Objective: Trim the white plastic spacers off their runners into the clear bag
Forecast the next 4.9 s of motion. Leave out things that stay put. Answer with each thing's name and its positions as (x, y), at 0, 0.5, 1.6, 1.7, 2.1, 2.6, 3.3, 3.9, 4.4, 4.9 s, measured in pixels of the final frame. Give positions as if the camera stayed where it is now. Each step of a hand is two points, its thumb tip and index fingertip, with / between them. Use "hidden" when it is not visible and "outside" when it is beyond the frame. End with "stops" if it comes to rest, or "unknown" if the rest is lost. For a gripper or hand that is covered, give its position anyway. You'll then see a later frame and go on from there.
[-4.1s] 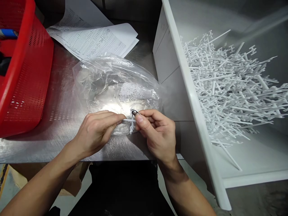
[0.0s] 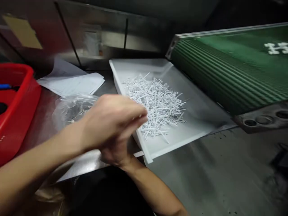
metal nail clipper: hidden (94, 141) (95, 141) (94, 141) (98, 138) (100, 123) (102, 127) (101, 128) stops
white plastic spacer runner: hidden hidden (140, 89) (143, 89) (138, 76) (95, 141) (98, 135) stops
left hand: (140, 118)/(139, 120) (145, 94)/(145, 94) (138, 88)/(140, 89) (140, 84)/(141, 89) (137, 58)/(136, 48) (90, 145)/(89, 141) (91, 138)/(94, 137) (90, 138)/(95, 138) (93, 136)/(96, 136) (91, 136)/(96, 136)
right hand: (93, 138)/(95, 134) (89, 141)/(93, 141) (89, 143)/(93, 143) (90, 143)/(93, 143) (94, 140)/(96, 137) (97, 124)/(100, 127) (100, 130)/(102, 129) (100, 130)/(101, 131) (99, 128)/(102, 129) (98, 130)/(100, 131)

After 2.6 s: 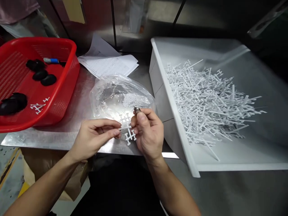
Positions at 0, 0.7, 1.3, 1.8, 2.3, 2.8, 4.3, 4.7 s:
metal nail clipper: (137, 111) (134, 115) (133, 115) (133, 114) (131, 115) (131, 114) (131, 120) (130, 121)
white plastic spacer runner: (128, 128) (128, 122) (128, 123) (129, 122) (129, 122) (130, 122) (126, 114) (126, 114)
left hand: (122, 130)/(122, 126) (120, 122)/(124, 122) (119, 122)/(124, 123) (122, 121)/(125, 121) (120, 121)/(125, 122) (120, 120)/(125, 122) (120, 116)/(123, 116) (120, 117)/(122, 116)
right hand: (137, 112)/(135, 115) (131, 117)/(133, 117) (131, 117)/(132, 119) (131, 115)/(134, 117) (130, 117)/(131, 118) (130, 114)/(132, 118) (130, 121)/(132, 123) (129, 123)/(130, 124)

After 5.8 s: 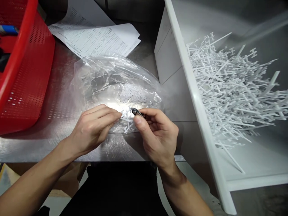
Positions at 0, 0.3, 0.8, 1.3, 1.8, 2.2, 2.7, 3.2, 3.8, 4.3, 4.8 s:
metal nail clipper: (136, 112) (135, 112) (134, 112) (133, 115) (133, 115) (133, 113) (132, 122) (130, 123) (130, 121) (132, 116) (134, 117)
white plastic spacer runner: (128, 120) (128, 122) (129, 122) (129, 122) (130, 123) (131, 122) (126, 113) stops
left hand: (114, 118)/(122, 119) (115, 121)/(122, 122) (117, 122)/(123, 124) (116, 120)/(122, 125) (115, 120)/(123, 124) (114, 120)/(123, 122) (115, 114)/(120, 115) (116, 114)/(121, 115) (114, 114)/(118, 115) (115, 114)/(118, 116) (113, 114)/(119, 113)
right hand: (133, 117)/(135, 114) (132, 117)/(134, 114) (134, 113)/(135, 116) (131, 117)/(133, 117) (131, 118)/(133, 118) (132, 115)/(133, 119) (130, 125)/(133, 125) (129, 126)/(130, 126) (128, 125)/(129, 123) (133, 116)/(134, 122) (133, 119)/(135, 118)

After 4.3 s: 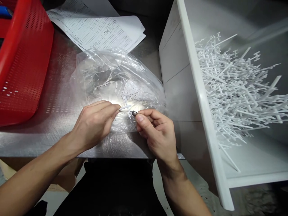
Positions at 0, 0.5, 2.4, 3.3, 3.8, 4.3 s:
metal nail clipper: (135, 113) (137, 114) (142, 124) (123, 119) (116, 117) hidden
white plastic spacer runner: (127, 108) (126, 109) (49, 163) hidden hidden hidden
white plastic spacer runner: hidden hidden hidden hidden outside (138, 125)
left hand: (117, 110)/(120, 113) (115, 111)/(122, 110) (29, 174)/(19, 165) unknown
right hand: (136, 114)/(137, 119) (136, 116)/(138, 116) (134, 135)/(129, 125) unknown

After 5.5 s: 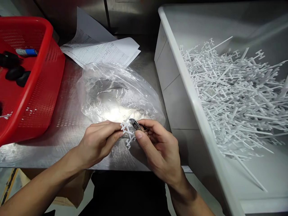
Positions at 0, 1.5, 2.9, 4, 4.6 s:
metal nail clipper: (136, 125) (136, 125) (137, 126) (134, 128) (131, 130)
white plastic spacer runner: (129, 132) (130, 131) (128, 128) (124, 121) (124, 119)
left hand: (122, 132)/(127, 133) (124, 131)/(127, 130) (123, 127)/(125, 127) (121, 123)/(121, 122) (120, 122)/(121, 121)
right hand: (135, 131)/(134, 124) (136, 129)/(135, 125) (138, 128)/(137, 126) (135, 130)/(133, 129) (133, 134)/(132, 131)

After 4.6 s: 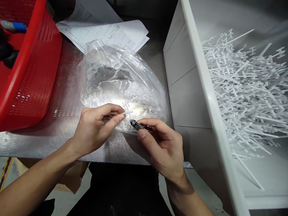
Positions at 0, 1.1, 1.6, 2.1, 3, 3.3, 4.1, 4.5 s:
metal nail clipper: (136, 125) (145, 116) (144, 117) (142, 119) (142, 115) (140, 125) (138, 126) (139, 121)
white plastic spacer runner: (128, 112) (133, 122) (134, 124) (134, 123) (135, 122) (131, 117) (130, 114) (131, 115)
left hand: (123, 115)/(124, 114) (126, 120)/(131, 122) (127, 124)/(132, 126) (127, 122)/(132, 123) (128, 121)/(132, 124) (125, 118)/(128, 118) (124, 116)/(128, 116) (125, 114)/(128, 116)
right hand: (138, 129)/(137, 126) (145, 121)/(145, 116) (146, 119)/(144, 116) (145, 123)/(145, 119) (145, 117)/(143, 116) (142, 128)/(141, 125) (140, 129)/(139, 128) (141, 121)/(139, 125)

